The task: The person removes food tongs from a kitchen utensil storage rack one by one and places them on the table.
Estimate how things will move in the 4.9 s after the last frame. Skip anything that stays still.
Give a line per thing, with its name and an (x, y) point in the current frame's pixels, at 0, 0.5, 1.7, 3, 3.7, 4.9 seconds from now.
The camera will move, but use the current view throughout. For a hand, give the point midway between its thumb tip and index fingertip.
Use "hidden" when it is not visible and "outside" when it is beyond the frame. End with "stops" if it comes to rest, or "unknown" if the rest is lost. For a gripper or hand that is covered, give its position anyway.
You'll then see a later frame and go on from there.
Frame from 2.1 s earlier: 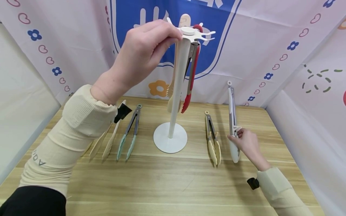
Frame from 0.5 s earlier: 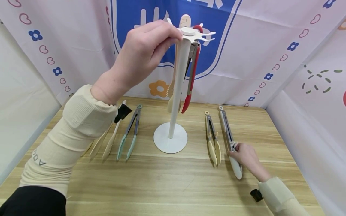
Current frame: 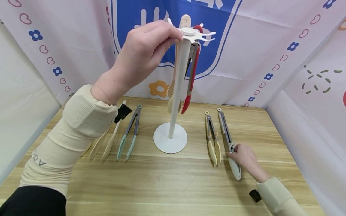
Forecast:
right hand: (226, 155) (224, 156) (218, 119) (186, 93) (180, 93) (181, 97)

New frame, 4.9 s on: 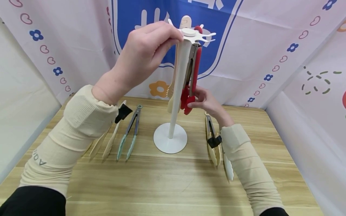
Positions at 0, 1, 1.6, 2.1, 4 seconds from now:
red tongs: (192, 74) (200, 72) (205, 76) (214, 82) (244, 101)
right hand: (182, 97) (187, 94) (195, 98) (204, 101) (237, 116)

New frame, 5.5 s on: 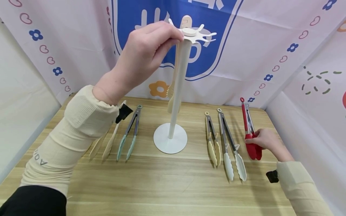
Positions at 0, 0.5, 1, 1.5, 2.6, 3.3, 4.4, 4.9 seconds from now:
red tongs: (249, 128) (244, 133) (243, 137) (243, 139) (245, 137) stops
white utensil rack: (178, 89) (178, 89) (178, 89) (178, 89) (178, 89) (179, 89) (175, 89) (172, 87)
left hand: (175, 40) (175, 40) (175, 40) (175, 40) (175, 39) (175, 40) (161, 36) (154, 29)
right hand: (245, 141) (241, 145) (240, 150) (240, 151) (232, 129) (216, 107) (195, 101) (192, 100)

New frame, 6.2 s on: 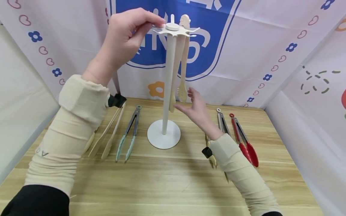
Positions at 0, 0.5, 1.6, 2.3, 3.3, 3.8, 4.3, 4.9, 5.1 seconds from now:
beige plastic tongs: (181, 67) (181, 67) (180, 66) (181, 64) (185, 61) (190, 59) (195, 57) (201, 51) (201, 51)
left hand: (153, 24) (156, 34) stops
right hand: (177, 96) (172, 94) (173, 91) (173, 90) (179, 89) (187, 85) (194, 81) (199, 78) (199, 78)

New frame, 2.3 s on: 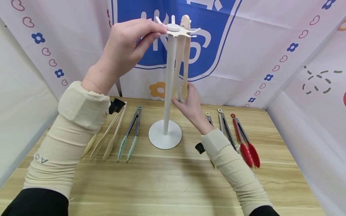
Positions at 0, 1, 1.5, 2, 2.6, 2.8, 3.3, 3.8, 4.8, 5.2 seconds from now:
beige plastic tongs: (182, 65) (186, 61) (191, 59) (196, 57) (202, 51) (202, 51) (217, 54) (229, 60) (251, 76) (256, 84)
right hand: (174, 90) (180, 89) (188, 85) (195, 82) (200, 78) (200, 78) (207, 83) (218, 89) (242, 101) (249, 106)

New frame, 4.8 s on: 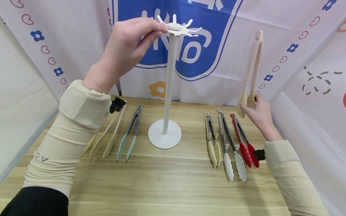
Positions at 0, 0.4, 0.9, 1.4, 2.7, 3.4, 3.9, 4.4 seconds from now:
beige plastic tongs: (252, 76) (257, 84) (261, 95) (260, 109) (260, 135) (257, 139) (256, 140) hidden
right hand: (242, 101) (249, 106) (254, 116) (256, 129) (259, 151) (257, 156) (257, 156) unknown

